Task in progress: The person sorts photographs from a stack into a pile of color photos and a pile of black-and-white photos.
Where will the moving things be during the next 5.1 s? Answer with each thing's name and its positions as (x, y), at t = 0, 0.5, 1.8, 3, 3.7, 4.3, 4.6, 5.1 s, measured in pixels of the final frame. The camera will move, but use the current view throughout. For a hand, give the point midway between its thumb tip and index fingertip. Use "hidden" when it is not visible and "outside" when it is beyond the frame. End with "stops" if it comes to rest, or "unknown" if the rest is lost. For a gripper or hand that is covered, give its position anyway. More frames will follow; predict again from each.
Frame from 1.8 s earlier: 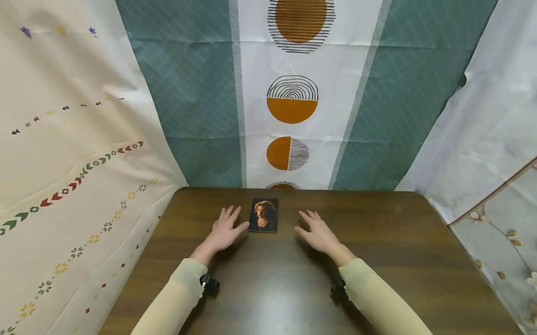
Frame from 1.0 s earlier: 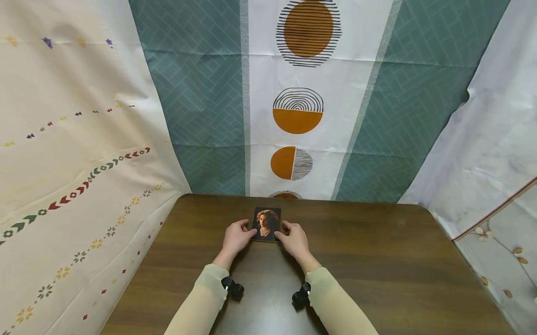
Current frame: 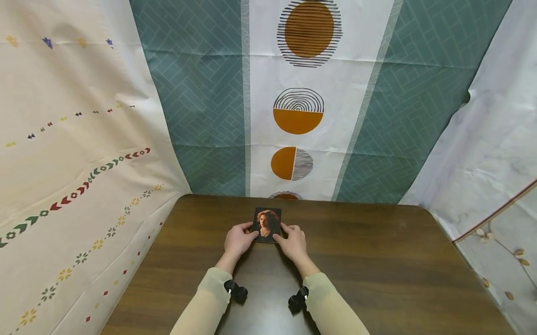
dark color portrait photo of a woman: (267, 225) (267, 221) (274, 215) (315, 224) stops
left hand: (253, 228) (253, 224) (261, 222) (303, 234) stops
right hand: (276, 230) (276, 225) (285, 221) (327, 230) (323, 238) stops

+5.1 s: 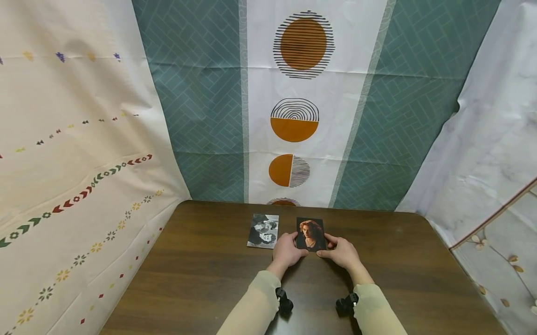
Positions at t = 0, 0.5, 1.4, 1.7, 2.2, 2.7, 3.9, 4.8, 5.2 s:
left hand: (301, 242) (301, 243) (299, 241) (296, 241) (275, 239) (251, 239) stops
right hand: (319, 244) (320, 244) (319, 244) (320, 241) (304, 238) (280, 239) (272, 238) stops

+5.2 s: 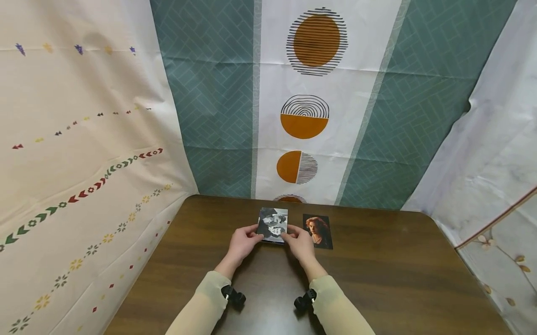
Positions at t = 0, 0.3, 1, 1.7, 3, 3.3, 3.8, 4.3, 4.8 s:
gray black-and-white photo of two faces: (272, 224) (275, 227) (289, 241) (305, 254) (322, 270) stops
left hand: (258, 232) (261, 234) (274, 247) (288, 260) (302, 276) (303, 276) (303, 275) (302, 275) (300, 270)
right hand: (282, 231) (284, 233) (299, 245) (314, 259) (331, 277) (333, 279) (334, 278) (334, 275) (333, 269)

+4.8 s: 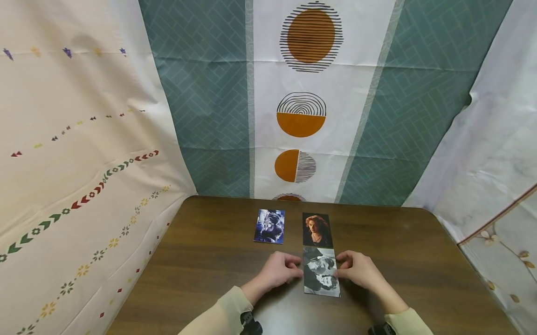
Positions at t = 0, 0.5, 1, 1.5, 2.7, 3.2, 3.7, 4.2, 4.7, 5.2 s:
blue-toned color photo: (269, 226) (269, 226) (269, 226) (269, 225) (270, 226) (270, 227) (269, 227) (271, 220) (281, 221) (297, 222)
left hand: (300, 270) (288, 258) (272, 246) (254, 232) (254, 232) (254, 232) (255, 232) (257, 227) (267, 227) (285, 231)
right hand: (333, 268) (319, 258) (300, 247) (281, 233) (277, 231) (277, 231) (277, 230) (280, 225) (290, 226) (308, 229)

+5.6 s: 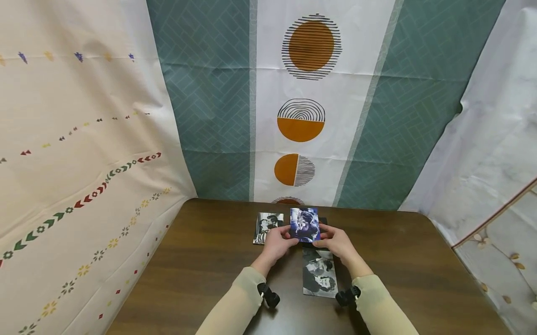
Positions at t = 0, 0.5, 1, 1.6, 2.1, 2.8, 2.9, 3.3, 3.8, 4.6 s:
blue-toned color photo: (305, 225) (315, 226) (319, 228) (318, 230) stops
left hand: (292, 234) (303, 235) (307, 235) (305, 238) stops
right hand: (313, 234) (323, 237) (327, 239) (326, 241) (324, 241) (325, 241) (325, 242) (325, 242) (325, 241) (329, 238)

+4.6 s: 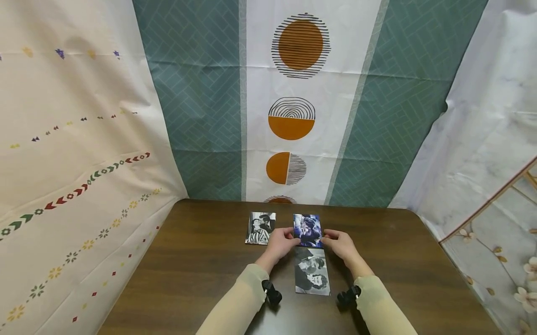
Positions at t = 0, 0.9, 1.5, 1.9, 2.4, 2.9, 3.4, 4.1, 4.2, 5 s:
left hand: (294, 235) (274, 232) (256, 234) (247, 232) stops
right hand: (321, 236) (310, 231) (288, 230) (273, 232) (269, 234) stops

